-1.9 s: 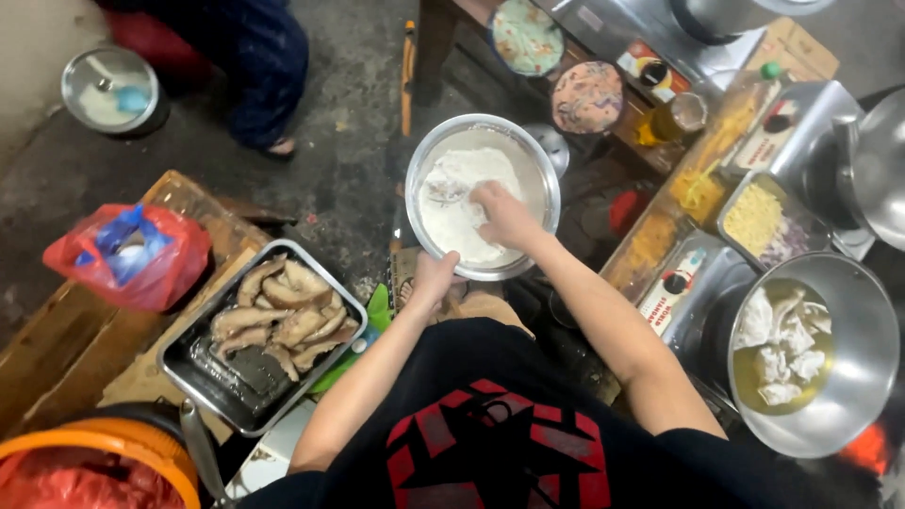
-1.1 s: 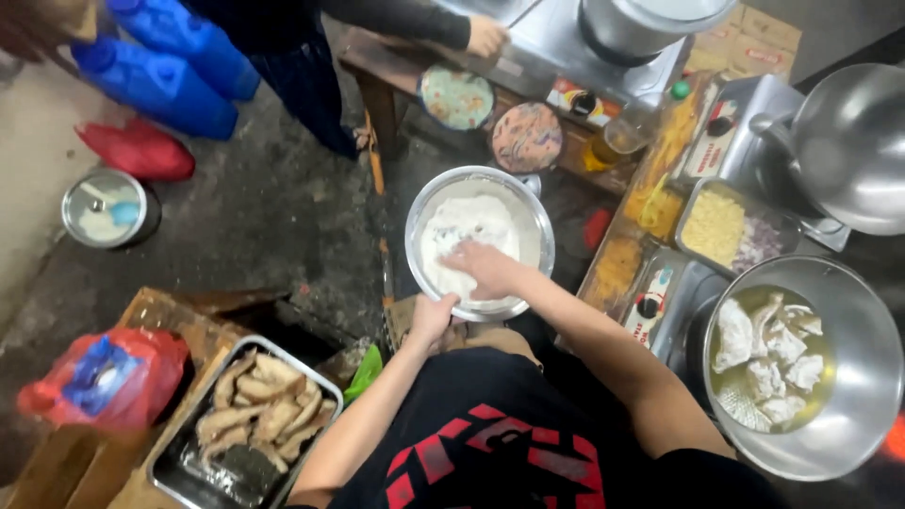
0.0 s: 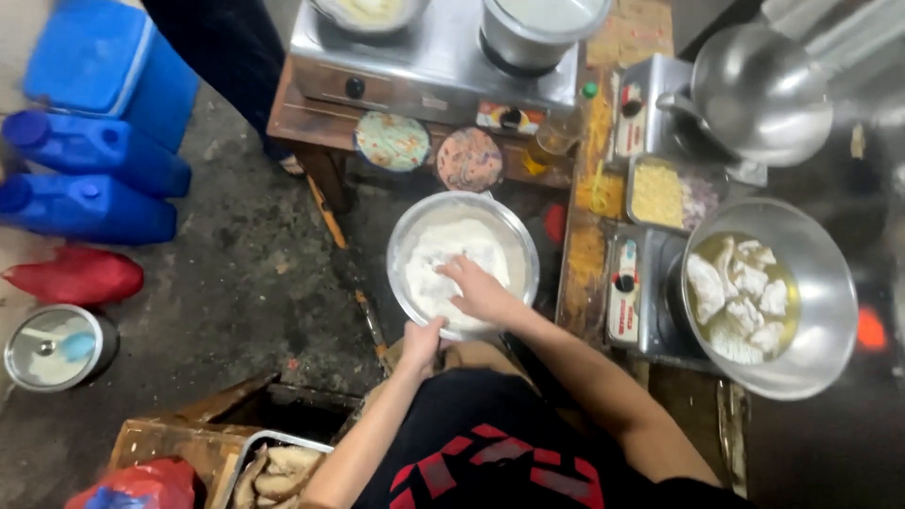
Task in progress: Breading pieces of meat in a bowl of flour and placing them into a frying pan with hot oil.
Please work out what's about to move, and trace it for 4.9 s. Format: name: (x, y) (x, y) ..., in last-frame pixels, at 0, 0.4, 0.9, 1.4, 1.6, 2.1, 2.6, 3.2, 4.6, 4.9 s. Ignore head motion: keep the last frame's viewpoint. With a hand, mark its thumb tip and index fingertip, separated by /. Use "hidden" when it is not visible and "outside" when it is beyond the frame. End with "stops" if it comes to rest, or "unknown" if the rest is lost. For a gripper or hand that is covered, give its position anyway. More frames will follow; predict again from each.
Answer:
steel bowl of flour: (462, 266) (409, 249) (377, 241) (405, 222) (441, 229) (514, 272) (573, 305) (574, 316) (584, 299) (591, 294)
chunky piece of meat: (464, 266) (424, 237) (391, 217) (418, 205) (441, 228) (517, 281) (565, 290) (579, 303) (583, 324) (583, 320)
rounded piece of meat: hidden (392, 264) (367, 262) (387, 252) (417, 255) (484, 290) (543, 314) (540, 329) hidden hidden
left hand: (451, 314)/(428, 318) (416, 293)/(395, 297) (384, 289)/(373, 284) (410, 273)/(390, 283) (433, 282)/(409, 289) (505, 323)/(470, 318) (556, 353)/(508, 334) (556, 369)/(518, 358) (574, 349)/(530, 341) (586, 346)/(539, 339)
right hand: (454, 297)/(439, 265) (489, 153)/(490, 148) (509, 139)/(529, 129) (440, 197)/(427, 176) (451, 246)/(436, 223) (514, 299)/(519, 269) (557, 303)/(564, 275) (569, 322)/(570, 291) (587, 347)/(572, 314) (580, 340)/(574, 305)

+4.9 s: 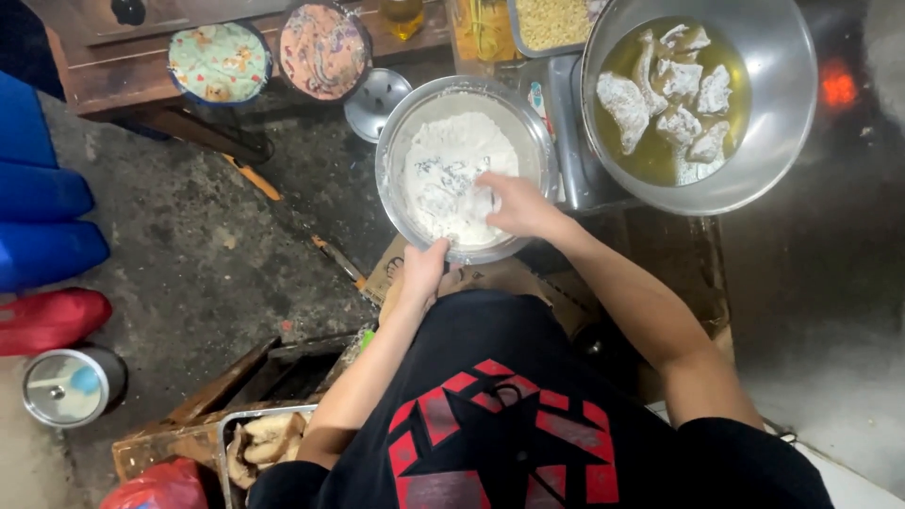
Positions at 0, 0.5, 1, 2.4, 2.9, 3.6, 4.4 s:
steel bowl of flour: (465, 170) (467, 166) (476, 167) (462, 175) (477, 176) (466, 168) (445, 182)
chunky piece of meat: (482, 198) (486, 186) (497, 177) (656, 138) (658, 153) stops
rounded piece of meat: hidden hidden hidden hidden (455, 183) (487, 187) (761, 79)
left hand: (469, 233)/(433, 239) (471, 229)/(433, 237) (474, 222)/(434, 229) (457, 232)/(424, 240) (452, 247)/(431, 247) (455, 238)/(426, 233) (433, 251)/(423, 237)
right hand: (488, 220)/(472, 184) (493, 210)/(477, 167) (498, 199)/(487, 156) (653, 144)/(648, 121) (472, 204)/(453, 170) (490, 206)/(483, 172) (761, 94)/(783, 62)

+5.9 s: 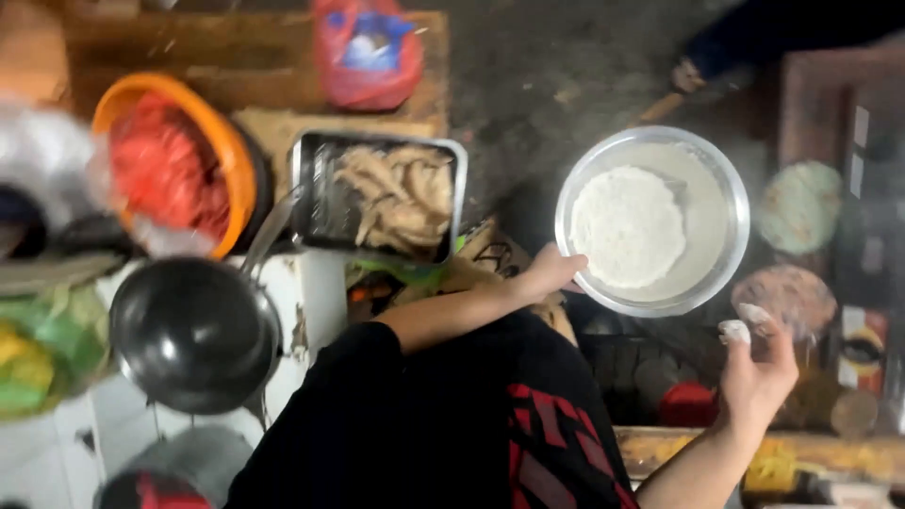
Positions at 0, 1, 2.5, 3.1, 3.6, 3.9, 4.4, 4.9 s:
steel bowl of flour: (652, 221) (548, 198) (211, 354) (220, 351) (220, 329) (230, 312) (231, 323) (227, 323)
brown-skinned piece of meat: hidden hidden (394, 221) (397, 215) (422, 213) (433, 213) (400, 217) (397, 219)
left hand: (584, 267)/(590, 256) (523, 268)/(523, 260) (319, 415)/(288, 418) (291, 424)/(274, 418) (313, 403)/(285, 401) (301, 410)/(292, 398) (309, 419)/(294, 410) (318, 421)/(300, 416)
right hand: (733, 331)/(746, 314) (686, 212)/(686, 191) (414, 243)/(394, 209) (386, 221)/(399, 209) (440, 209)/(424, 194) (448, 216)/(440, 199) (422, 222)/(414, 201) (415, 221)/(410, 201)

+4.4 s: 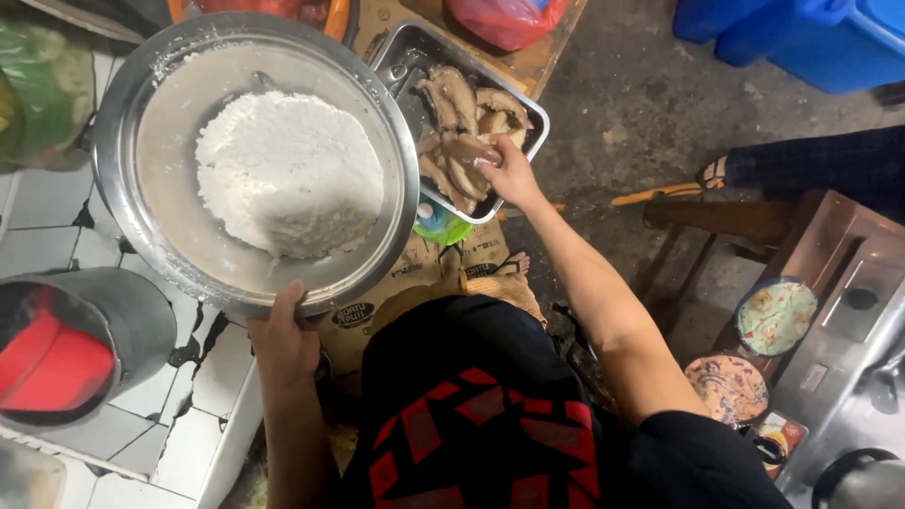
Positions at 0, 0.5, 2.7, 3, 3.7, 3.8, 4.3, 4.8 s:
steel bowl of flour: (256, 165) (257, 161) hidden (593, 108) (185, 151) (175, 166) (182, 92) (190, 122)
right hand: (482, 167)/(485, 143) (473, 163)/(480, 142) (552, 379)/(563, 383) (554, 353)/(573, 346) (507, 187)/(516, 171) (484, 167)/(494, 142) (461, 193)/(479, 169) (435, 163)/(435, 134)

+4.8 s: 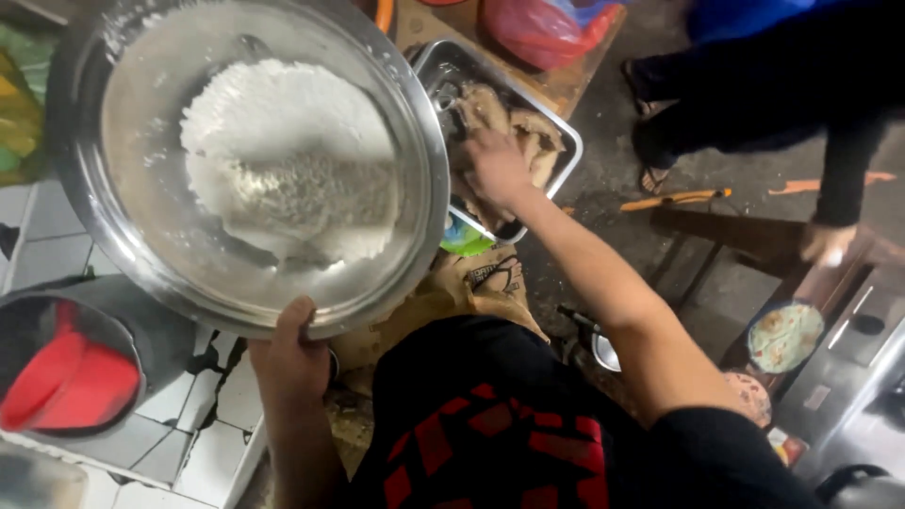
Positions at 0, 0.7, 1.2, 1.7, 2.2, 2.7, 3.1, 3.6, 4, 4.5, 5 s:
steel bowl of flour: (247, 158) (233, 199) (226, 221) (238, 209) (325, 158) (611, 213) (665, 262) (657, 280) (657, 281) (646, 284) (660, 270)
long piece of meat: hidden hidden hidden (453, 126) (532, 151) (645, 222) (655, 252) (662, 266) (631, 272) (611, 259) (599, 252)
left hand: (307, 313)/(283, 297) (296, 325)/(251, 292) (294, 346)/(283, 335) (310, 343)/(304, 336) (348, 311)/(354, 290) (557, 259)/(525, 238) (602, 288)/(580, 265) (596, 298)/(574, 275) (600, 298)/(575, 273) (593, 296)/(570, 269) (609, 290)/(582, 262)
right hand: (470, 182)/(471, 153) (446, 162)/(466, 154) (427, 177)/(435, 156) (446, 133)/(448, 144) (554, 140)/(543, 145) (635, 240)/(655, 227) (622, 293)/(644, 282) (661, 293)/(688, 272) (610, 282)/(633, 254) (599, 287)/(620, 258) (596, 284)/(598, 265)

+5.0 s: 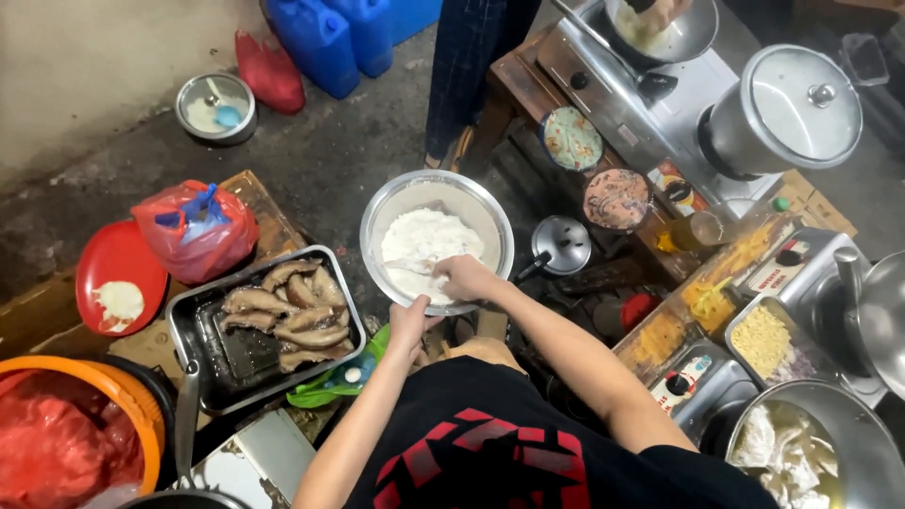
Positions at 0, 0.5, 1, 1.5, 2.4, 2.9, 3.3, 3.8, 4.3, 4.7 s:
steel bowl of flour: (437, 242) (448, 249) (448, 243) (450, 249) (449, 253) (459, 256) (458, 244) (503, 256) (546, 261) (574, 268)
long piece of meat: (419, 271) (432, 271) (443, 256) (429, 262) (438, 254) (444, 264) (453, 240) (502, 258) (533, 260) (567, 269)
left hand: (429, 292)/(410, 296) (436, 298)/(417, 301) (437, 300)/(418, 302) (438, 298)/(418, 301) (433, 303)/(415, 305) (440, 306)/(421, 305) (441, 296)/(423, 299) (497, 297)/(465, 299) (522, 305)/(496, 292) (540, 302)/(511, 283)
right hand: (443, 286)/(432, 276) (448, 285)/(421, 268) (447, 275)/(432, 247) (452, 287)/(433, 254) (458, 289)/(435, 251) (457, 269)/(452, 245) (475, 294)/(476, 277) (513, 263)/(520, 238) (528, 269)/(537, 246) (562, 284)/(573, 258)

